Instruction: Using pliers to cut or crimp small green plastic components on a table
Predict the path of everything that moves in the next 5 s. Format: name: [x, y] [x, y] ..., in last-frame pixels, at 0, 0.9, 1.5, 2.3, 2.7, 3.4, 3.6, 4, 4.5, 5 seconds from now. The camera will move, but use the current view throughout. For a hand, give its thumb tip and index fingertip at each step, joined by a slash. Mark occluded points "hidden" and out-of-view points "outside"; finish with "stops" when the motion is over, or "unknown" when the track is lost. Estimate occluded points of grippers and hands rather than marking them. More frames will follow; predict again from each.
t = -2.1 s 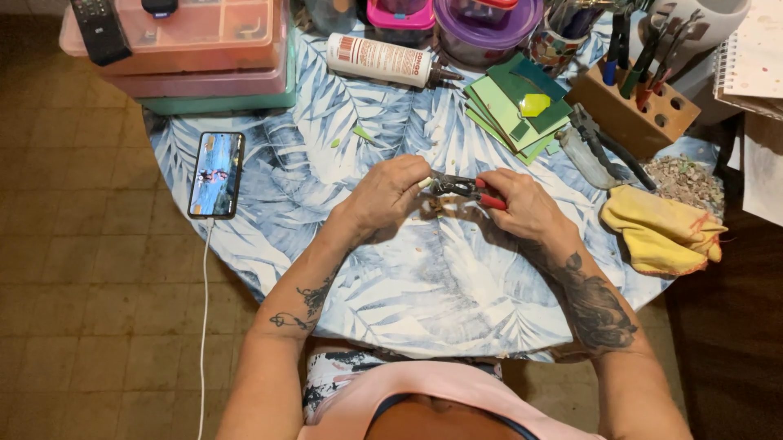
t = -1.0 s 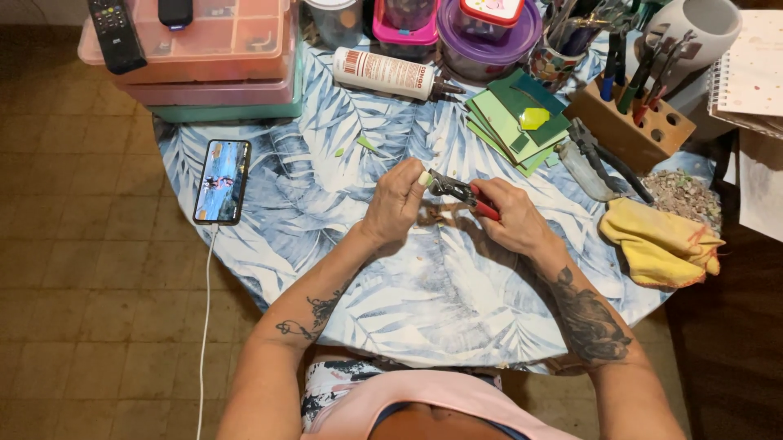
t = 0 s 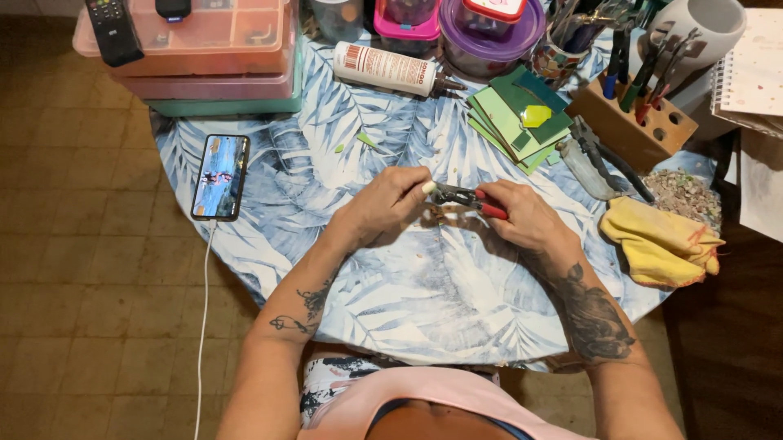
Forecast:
red-handled nipper pliers: [467, 198] [466, 192] [466, 193] [500, 170] [502, 176] [497, 177] [493, 180] [485, 175] [462, 186] [466, 185]
small green leaf-shaped piece: [434, 189] [435, 181] [434, 180] [450, 185] [463, 198] [464, 197] [460, 199] [444, 178] [428, 168] [434, 169]
left hand: [429, 185]/[424, 198] [430, 179]/[422, 192] [428, 178]/[423, 191] [447, 188]/[447, 210] [455, 195]/[460, 211] [461, 198]/[462, 216] [456, 193]/[456, 214] [438, 180]/[436, 197] [419, 165]/[425, 183] [425, 168]/[422, 188]
right hand: [487, 218]/[475, 191] [485, 216]/[474, 185] [486, 214]/[476, 187] [466, 203]/[475, 186] [462, 206]/[475, 187] [468, 206]/[475, 188] [468, 208]/[474, 191] [478, 202]/[477, 183] stops

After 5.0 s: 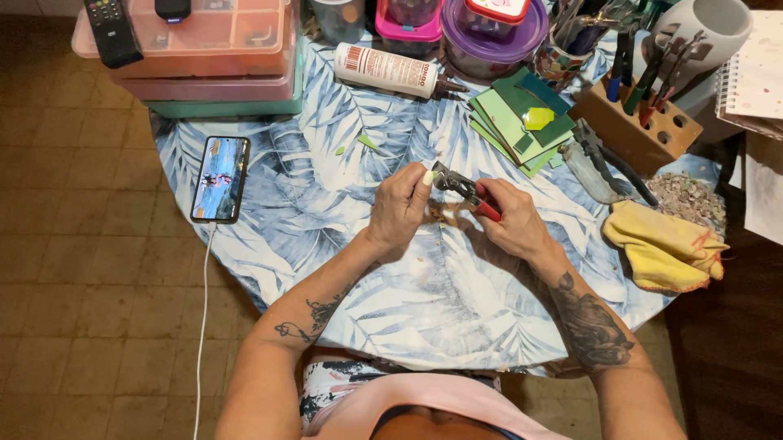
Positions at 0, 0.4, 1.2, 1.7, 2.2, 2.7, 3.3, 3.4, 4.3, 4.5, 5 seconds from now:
red-handled nipper pliers: [466, 189] [468, 190] [466, 192] [465, 192] [465, 192] [466, 193] [503, 177] [515, 176] [512, 173] [507, 172] [499, 165]
small green leaf-shaped piece: [434, 175] [437, 177] [435, 178] [436, 177] [433, 177] [434, 178] [448, 181] [452, 182] [455, 186] hidden hidden
left hand: [426, 174]/[422, 193] [429, 174]/[422, 192] [424, 173]/[418, 193] [424, 177]/[419, 194] [423, 178]/[419, 195] [424, 179]/[421, 195] [439, 184]/[448, 204] [444, 186]/[452, 205] [450, 191]/[457, 199] [421, 179]/[422, 176] [317, 144]/[316, 146]

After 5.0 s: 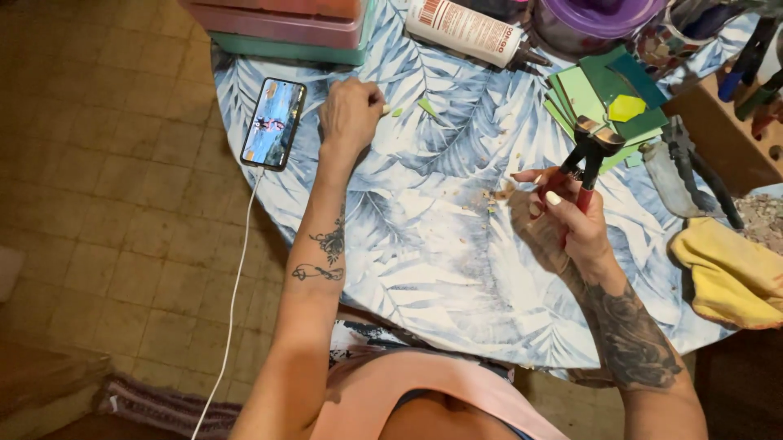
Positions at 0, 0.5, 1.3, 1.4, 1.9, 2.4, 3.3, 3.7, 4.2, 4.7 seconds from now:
red-handled nipper pliers: [585, 159] [604, 155] [581, 156] [579, 155] [568, 147] [579, 145] [554, 167] [546, 170] stops
green triangular shard: [427, 108] [427, 108] hidden hidden hidden hidden [510, 158] stops
left hand: [382, 102]/[380, 105] [419, 115]/[442, 101] [432, 120]/[426, 112] [440, 120]/[431, 111] [427, 109]/[429, 104] [455, 166]/[444, 158] [509, 162]/[510, 150] [507, 157]/[508, 147] [505, 153]/[505, 146] [503, 151]/[506, 145]
right hand: [550, 197]/[541, 188] [564, 197]/[556, 183] [556, 184]/[548, 176] [549, 185]/[549, 178] [547, 183]/[553, 177] [547, 184]/[552, 168] [567, 197]/[570, 173] stops

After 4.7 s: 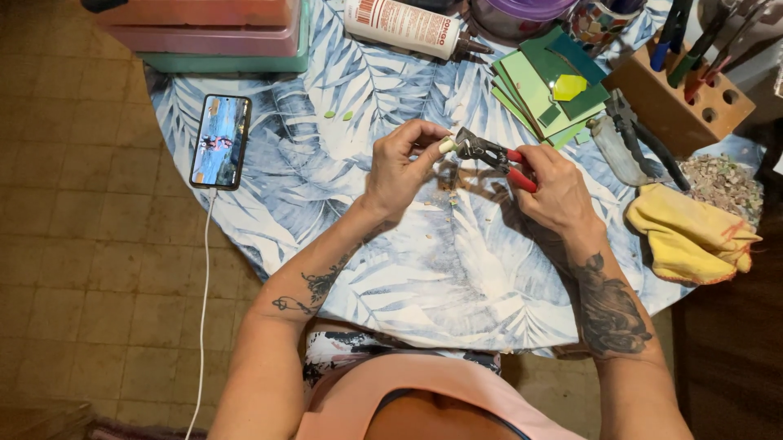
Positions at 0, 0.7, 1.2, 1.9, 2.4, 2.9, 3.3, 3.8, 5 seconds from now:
red-handled nipper pliers: [493, 155] [493, 155] [492, 155] [493, 156] [493, 156] [494, 157] [489, 160] [490, 165] [485, 169]
left hand: [445, 140]/[447, 134] [442, 138]/[448, 133] [443, 139]/[449, 134] [438, 138]/[448, 136] [442, 140]/[449, 134] [440, 137]/[444, 124] [441, 137]/[448, 129] [444, 142]/[449, 136] [443, 148]/[439, 166]
right hand: [514, 179]/[516, 152] [515, 181]/[513, 153] [512, 181]/[510, 155] [516, 186]/[511, 161] [515, 188]/[511, 163] [511, 181]/[510, 155] [508, 184]/[507, 156] [504, 185]/[503, 160] [506, 191]/[506, 171]

